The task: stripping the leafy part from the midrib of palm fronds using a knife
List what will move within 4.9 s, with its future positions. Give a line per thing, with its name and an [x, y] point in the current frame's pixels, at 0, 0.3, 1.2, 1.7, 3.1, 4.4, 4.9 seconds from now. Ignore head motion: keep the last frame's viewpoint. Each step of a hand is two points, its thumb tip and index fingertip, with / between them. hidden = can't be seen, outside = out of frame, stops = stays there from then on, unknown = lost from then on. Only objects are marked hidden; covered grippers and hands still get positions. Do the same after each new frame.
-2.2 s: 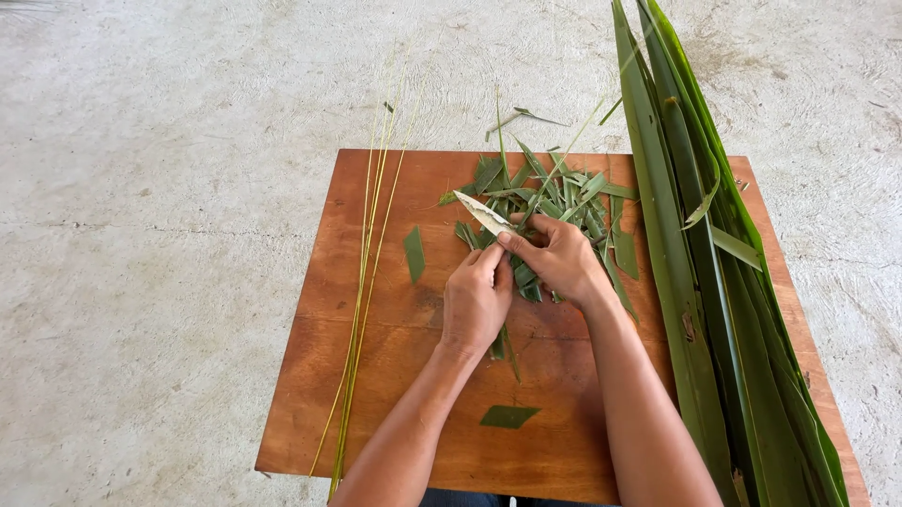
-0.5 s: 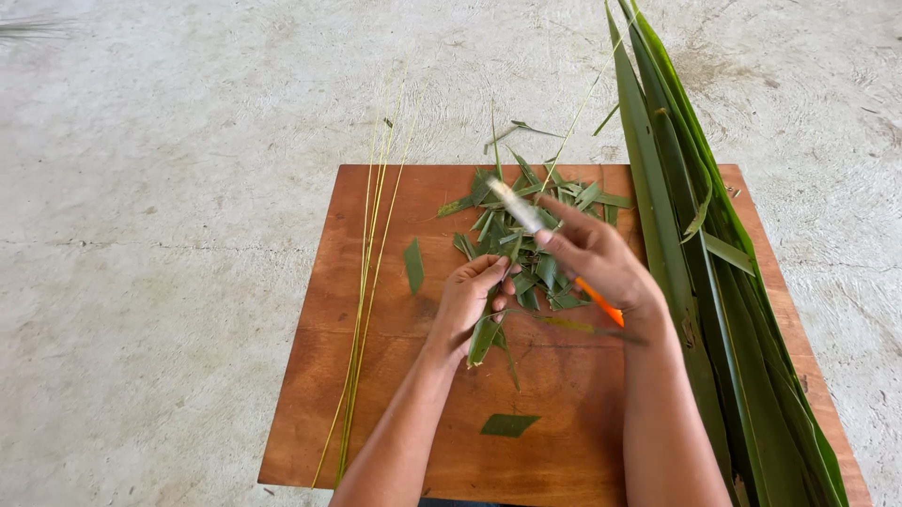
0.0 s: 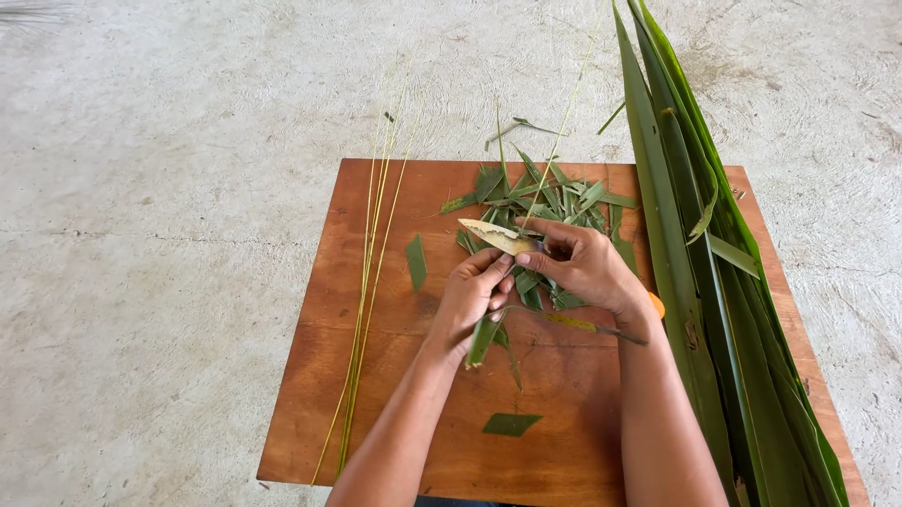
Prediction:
orange-handled knife: [552, 258] [576, 246] [614, 216] [586, 259] [555, 259] [546, 265] [548, 247]
thin palm midrib with leaf remnants: [547, 169] [561, 166] [567, 200] [557, 180] [560, 171] [585, 182] [587, 173]
left hand: [507, 256]/[517, 263] [514, 263]/[522, 266] [498, 269]/[506, 275] [504, 263]/[512, 265] [504, 257]/[508, 252] [498, 261]/[500, 251] [499, 259]/[498, 251]
right hand: [521, 259]/[521, 224] [543, 239]/[547, 207] [588, 207]/[598, 193] [578, 209]/[577, 186] [539, 224]/[534, 216] [508, 253]/[527, 252] [523, 235]/[546, 217]

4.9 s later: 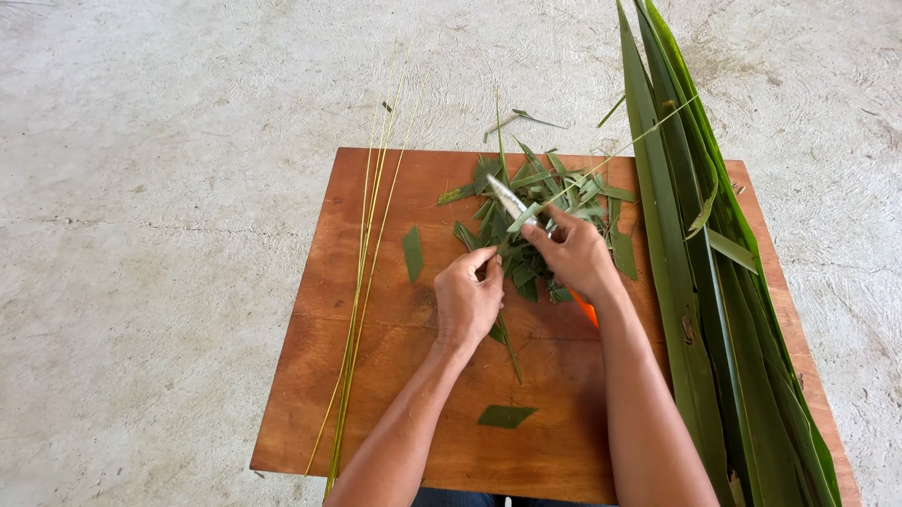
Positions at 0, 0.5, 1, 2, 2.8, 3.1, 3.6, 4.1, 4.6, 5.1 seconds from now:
orange-handled knife: [550, 245] [595, 240] [554, 247] [542, 270] [557, 243] [552, 271] [514, 281] [510, 275] [523, 267] [538, 262]
thin palm midrib with leaf remnants: [592, 170] [592, 182] [530, 145] [556, 157] [541, 166] [540, 159] [537, 147] [552, 163] [540, 139] [568, 147]
left hand: [500, 257]/[499, 248] [503, 259]/[507, 254] [500, 254]/[502, 261] [500, 255]/[508, 259] [507, 261]/[517, 270] [497, 264]/[505, 265] [486, 253]/[489, 256] [485, 273]/[491, 252] [489, 253]/[494, 248] [490, 255]/[492, 246]
right hand: [525, 233]/[548, 214] [579, 207]/[593, 195] [520, 245]/[529, 206] [517, 235]/[505, 242] [535, 218]/[552, 199] [532, 222]/[532, 237] [488, 243]/[491, 268] [489, 234]/[492, 261] [491, 244]/[519, 263] [503, 238]/[529, 241]

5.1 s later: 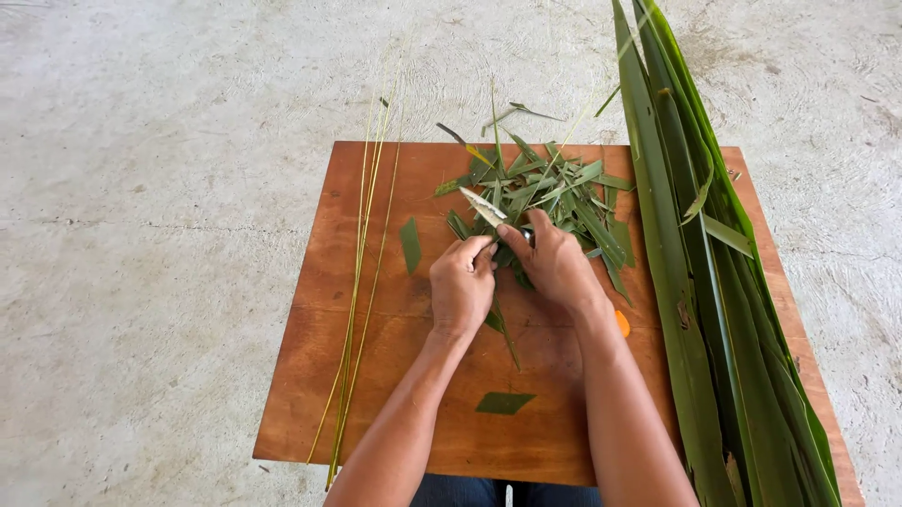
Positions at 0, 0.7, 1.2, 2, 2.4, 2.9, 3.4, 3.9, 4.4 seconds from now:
orange-handled knife: [538, 253] [551, 275] [533, 278] [574, 251] [567, 256] [562, 256] [533, 266] [598, 222] [553, 266]
thin palm midrib with leaf remnants: [567, 138] [589, 159] [590, 180] [597, 163] [611, 188] [592, 165] [584, 166] [585, 177] [483, 141]
left hand: [490, 247]/[493, 238] [489, 246]/[486, 246] [493, 254]/[489, 251] [489, 245]/[487, 242] [510, 261]/[508, 251] [516, 254]/[527, 254] [508, 252]/[517, 250] [512, 258]/[519, 257] [507, 246]/[506, 241]
right hand: [503, 230]/[530, 233] [513, 234]/[526, 227] [512, 235]/[503, 248] [559, 212]/[558, 208] [560, 205]/[529, 201] [550, 209]/[523, 205] [511, 255]/[516, 229] [584, 199]/[598, 184] [519, 245]/[517, 246]

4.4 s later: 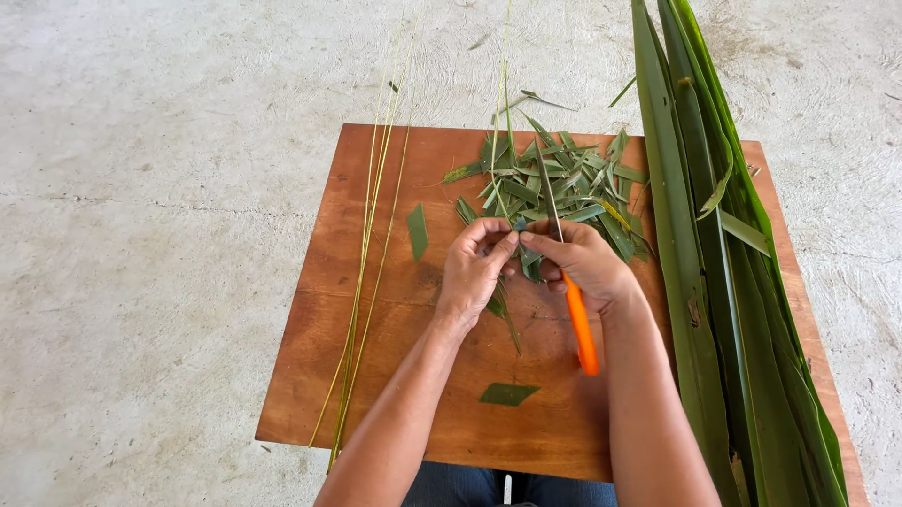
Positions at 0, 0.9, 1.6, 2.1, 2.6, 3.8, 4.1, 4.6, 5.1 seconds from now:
orange-handled knife: [564, 259] [535, 286] [544, 287] [601, 261] [547, 274] [556, 265] [559, 258] [601, 228] [549, 318]
thin palm midrib with leaf remnants: [496, 127] [460, 138] [431, 169] [505, 165] [528, 207] [546, 209] [552, 204] [517, 236] [488, 272]
left hand: [516, 237]/[516, 232] [484, 208]/[487, 201] [465, 204]/[471, 206] [501, 244]/[512, 244] [509, 305]/[520, 320] [512, 303]/[518, 299] [509, 322]/[509, 318] [488, 340]/[497, 342] [479, 315]/[495, 328]
right hand: [529, 236]/[527, 238] [518, 232]/[542, 189] [520, 232]/[527, 208] [593, 212]/[619, 178] [527, 263]/[525, 220] [534, 250]/[534, 228] [537, 245]/[541, 218] [580, 193]/[589, 178] [540, 271]/[529, 250]

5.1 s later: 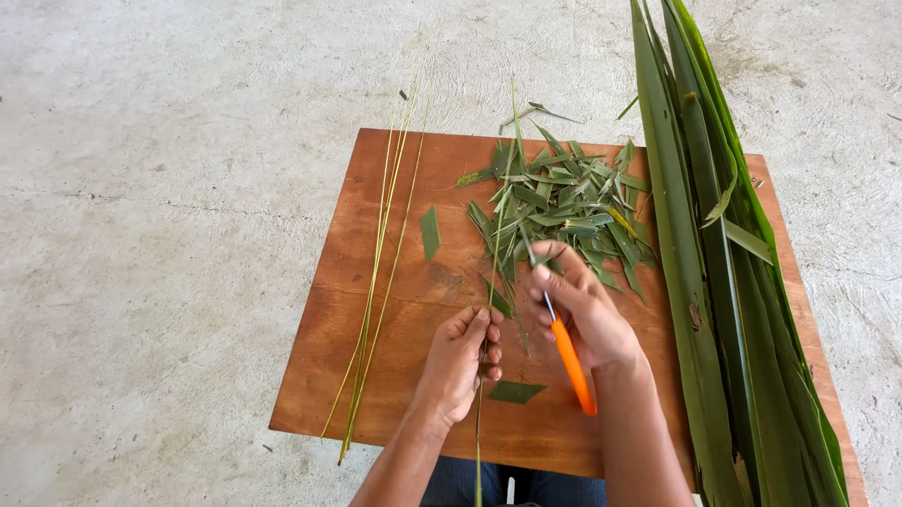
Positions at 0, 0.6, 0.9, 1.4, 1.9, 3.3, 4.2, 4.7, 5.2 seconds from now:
orange-handled knife: [552, 313] [529, 290] [574, 234] [559, 300] [594, 256] [703, 253] [603, 203] [607, 202] [565, 307]
thin palm midrib with leaf remnants: [495, 268] [506, 284] [520, 287] [505, 279] [449, 283] [380, 280] stops
long green palm leaflet: hidden hidden hidden hidden hidden [667, 179] [570, 215] [565, 216] [531, 174]
left hand: [485, 311]/[500, 323] [495, 329]/[496, 334] [494, 342]/[494, 356] [491, 309]/[494, 319] [446, 290]/[457, 304] [573, 338]/[563, 335] [532, 291]/[543, 311] [534, 314]/[540, 314] [522, 289]/[514, 308]
right hand: [545, 266]/[534, 248] [504, 266]/[507, 240] [565, 182]/[550, 177] [546, 251]/[527, 231] [587, 209]/[576, 210] [679, 252]/[691, 266] [585, 166]/[586, 174] [583, 161]/[589, 173] [559, 261]/[539, 282]

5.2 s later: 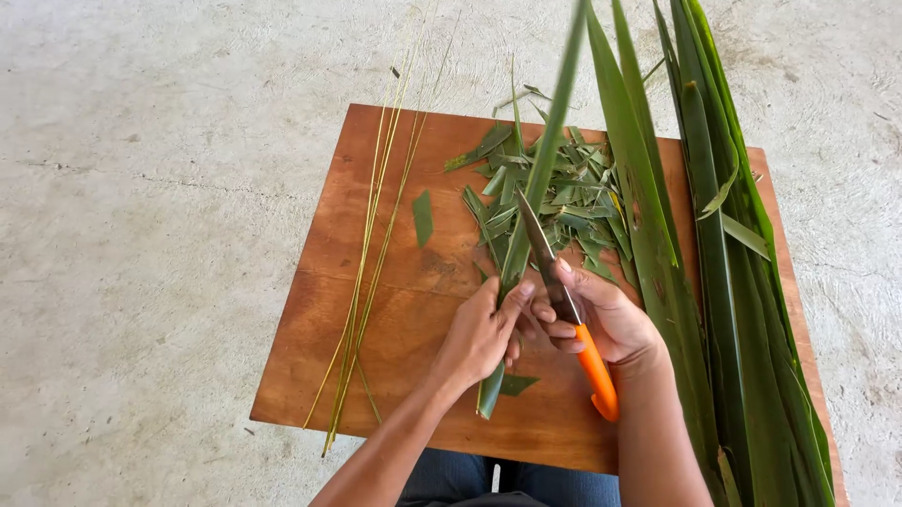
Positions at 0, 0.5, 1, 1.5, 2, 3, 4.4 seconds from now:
orange-handled knife: [572, 310] [566, 304] [567, 312] [586, 300] [571, 295] [564, 305] [564, 269]
long green palm leaflet: [543, 169] [582, 177] [602, 168] [559, 157] [598, 171] [543, 183] [538, 209]
left hand: [528, 289]/[517, 307] [507, 305]/[518, 328] [516, 270]/[524, 297] [501, 282]/[510, 307] [514, 256]/[529, 285] [501, 269]/[513, 288] [501, 271]/[512, 296]
right hand: [568, 262]/[545, 282] [555, 254]/[521, 239] [555, 263]/[520, 245] [589, 258]/[542, 251] [559, 250]/[519, 231] [549, 264]/[512, 246] [553, 221]/[518, 206]

